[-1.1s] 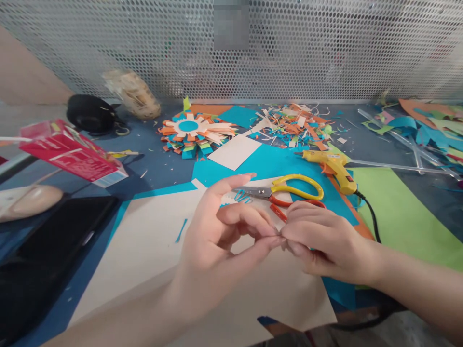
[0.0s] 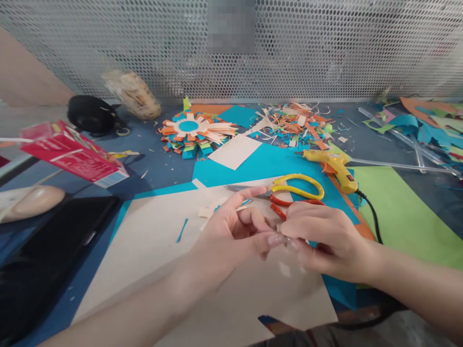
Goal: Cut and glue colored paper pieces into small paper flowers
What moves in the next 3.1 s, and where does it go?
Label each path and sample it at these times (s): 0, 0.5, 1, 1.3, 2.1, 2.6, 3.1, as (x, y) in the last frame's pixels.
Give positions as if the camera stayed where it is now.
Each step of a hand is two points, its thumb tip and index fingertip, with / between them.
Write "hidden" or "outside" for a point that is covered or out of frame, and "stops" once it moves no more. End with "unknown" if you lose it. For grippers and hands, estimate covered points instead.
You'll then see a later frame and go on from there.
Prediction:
left hand: (285, 231)/(267, 191) (283, 229)/(266, 191) (283, 226)/(269, 195) (283, 228)/(268, 198) (287, 237)/(270, 198) (289, 238)/(274, 202) (289, 250)/(276, 202)
right hand: (292, 235)/(292, 254) (286, 239)/(286, 258) (286, 231)/(288, 255) (284, 237)/(285, 258) (290, 238)/(292, 263) (288, 244)/(292, 266) (291, 235)/(298, 260)

